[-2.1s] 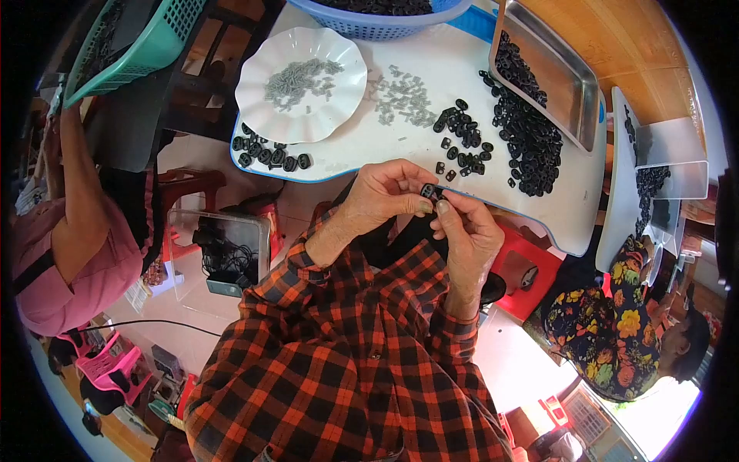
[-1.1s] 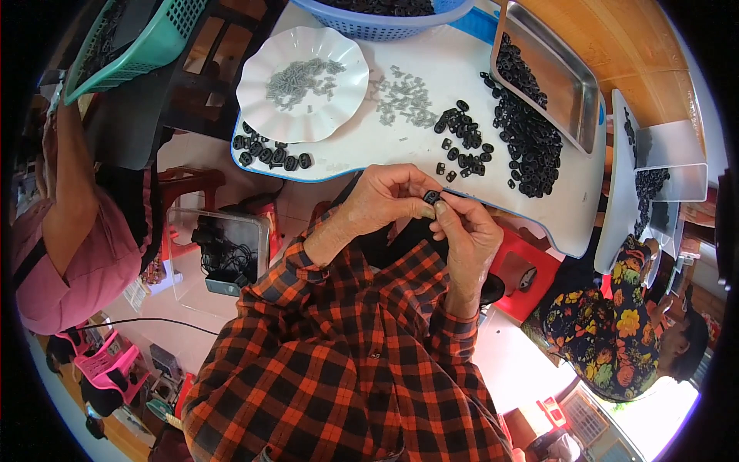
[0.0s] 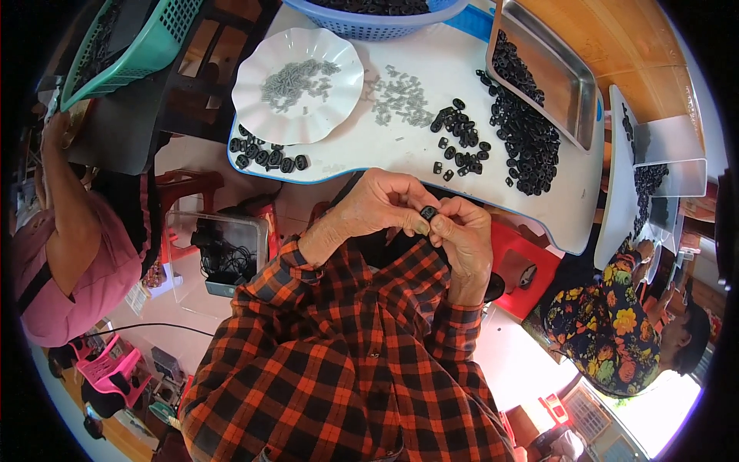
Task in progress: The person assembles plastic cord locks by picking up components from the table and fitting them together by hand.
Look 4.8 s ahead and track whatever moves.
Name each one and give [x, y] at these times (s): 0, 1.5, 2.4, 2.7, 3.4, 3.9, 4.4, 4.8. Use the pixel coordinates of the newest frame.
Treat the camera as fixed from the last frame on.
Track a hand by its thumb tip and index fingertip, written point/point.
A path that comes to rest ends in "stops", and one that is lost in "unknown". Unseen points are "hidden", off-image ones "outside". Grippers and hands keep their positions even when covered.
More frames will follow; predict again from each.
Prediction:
black cord lock plunger: [438, 167] [438, 167] [438, 167] [433, 168] [449, 177] [444, 183] [448, 182] [450, 183]
black oval cord lock housing: [435, 126] [436, 121] [424, 149] [420, 160] [425, 155] stops
left hand: [427, 222]/[434, 205] [435, 129]/[435, 119] [418, 169]/[421, 158] [419, 170]/[422, 157] [386, 147]/[388, 138] [394, 146]/[394, 140] [434, 191]/[432, 192] [437, 197]/[442, 192]
right hand: [436, 215]/[438, 212] [435, 198]/[430, 200] [441, 176]/[444, 171] [439, 169]/[443, 166] [451, 182]/[454, 176] [447, 184]/[445, 179] [453, 184]/[451, 179] [458, 185]/[456, 181]

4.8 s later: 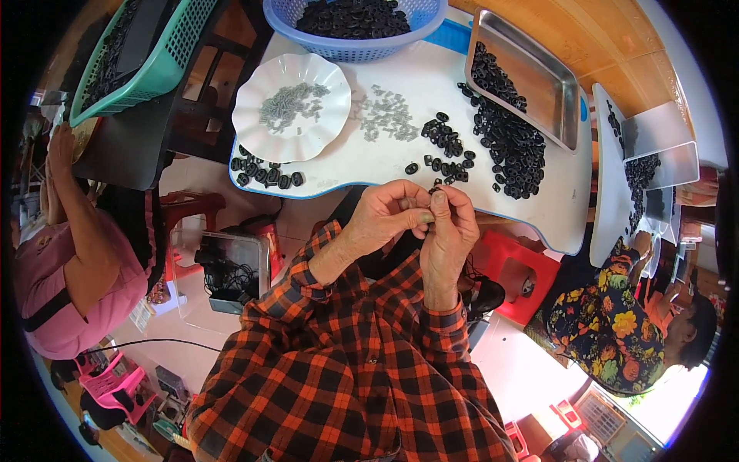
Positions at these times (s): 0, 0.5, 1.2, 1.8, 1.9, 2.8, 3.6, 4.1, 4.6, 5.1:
black cord lock plunger: [434, 192] [433, 192] [426, 192] [425, 193] [425, 192] [424, 193] [428, 193] [441, 199] [454, 197] [461, 197]
left hand: [425, 207]/[430, 202] [419, 197]/[425, 198] [409, 186]/[418, 189] [408, 186]/[420, 191] [408, 186]/[420, 191] [414, 189]/[418, 195] [415, 189]/[419, 194] [427, 188]/[427, 181] [435, 175]/[438, 157] [440, 176]/[438, 159]
right hand: [444, 193]/[442, 190] [444, 196]/[439, 190] [432, 200]/[432, 188] [431, 201]/[430, 190] [430, 200]/[431, 189] [431, 201]/[429, 194] [431, 201]/[429, 192] [441, 203]/[440, 201] [453, 202]/[452, 196] [461, 200]/[457, 196]

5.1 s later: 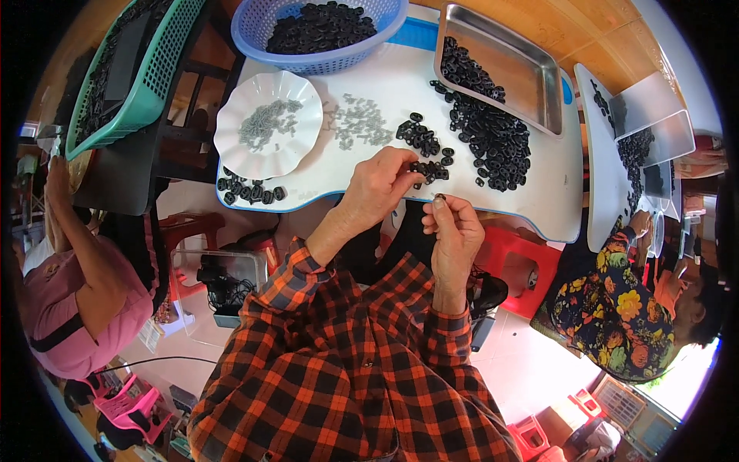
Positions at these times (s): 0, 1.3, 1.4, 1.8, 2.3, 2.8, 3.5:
black oval cord lock housing: [415, 167] [402, 193] stops
black cord lock plunger: [439, 198] [423, 202] [422, 202] [422, 202] [417, 201] stops
left hand: [417, 178]/[413, 162] [401, 205]/[408, 182] stops
right hand: [440, 200]/[437, 197] [425, 205]/[427, 200] [425, 205]/[426, 200] [427, 206]/[428, 195] [419, 207]/[422, 196] stops

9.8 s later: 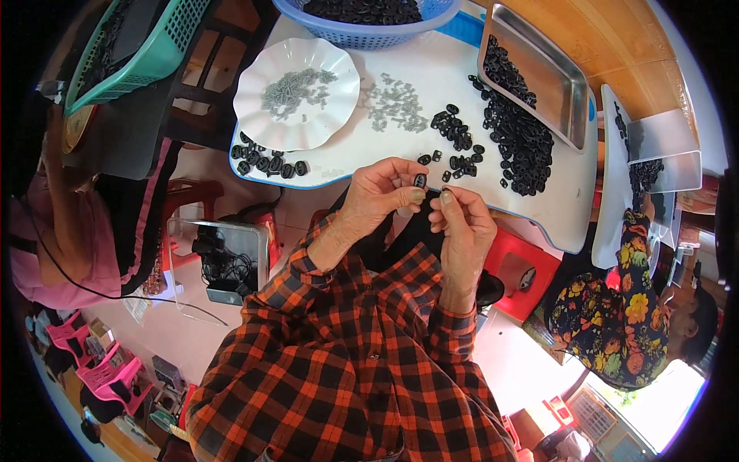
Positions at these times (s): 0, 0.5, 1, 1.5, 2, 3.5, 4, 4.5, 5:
black oval cord lock housing: [419, 180] [422, 186] [422, 186] [421, 187] [420, 187] [424, 199] [423, 202] [421, 206] [418, 213]
black cord lock plunger: [443, 191] [440, 192] [438, 191] [436, 193] [435, 193] [432, 201] hidden hidden hidden
left hand: [419, 193]/[424, 172] [419, 198]/[427, 178] [419, 199]/[427, 177] [418, 198]/[426, 177] [417, 197]/[424, 175] [421, 209]/[429, 189] [419, 212]/[427, 194] [420, 215]/[428, 200] [417, 219]/[425, 207]
right hand: [448, 196]/[444, 190] [444, 201]/[447, 188] [441, 201]/[446, 188] [437, 201]/[443, 192] [436, 202]/[441, 194] [436, 204]/[435, 196] [432, 206]/[431, 203] [431, 207]/[429, 209] [428, 215]/[426, 214]

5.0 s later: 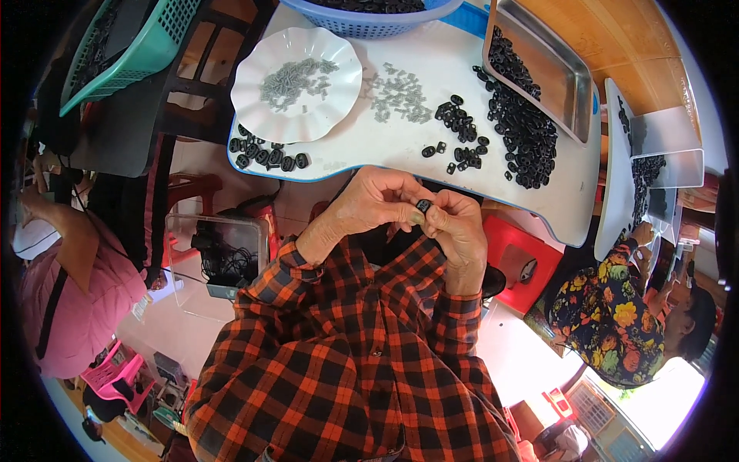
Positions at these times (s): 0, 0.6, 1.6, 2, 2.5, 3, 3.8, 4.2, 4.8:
black oval cord lock housing: [423, 206] [434, 202] [391, 40] hidden hidden hidden hidden hidden hidden
small metal spring: hidden hidden hidden hidden hidden [392, 131] [432, 179] [439, 182] [444, 183]
left hand: [422, 212]/[430, 199] [432, 216]/[440, 193] [404, 49]/[398, 32] [389, 59]/[383, 50] [393, 126]/[392, 123] [400, 135]/[399, 133] [424, 175]/[425, 175] [429, 161]/[427, 149] [440, 157]/[437, 145]
right hand: [432, 207]/[431, 207] [450, 198]/[443, 200] [441, 195]/[435, 197] [441, 195]/[435, 197] [433, 194]/[429, 194] [437, 191]/[433, 190] [440, 188]/[440, 185] [447, 186]/[445, 181] [451, 186]/[449, 182]

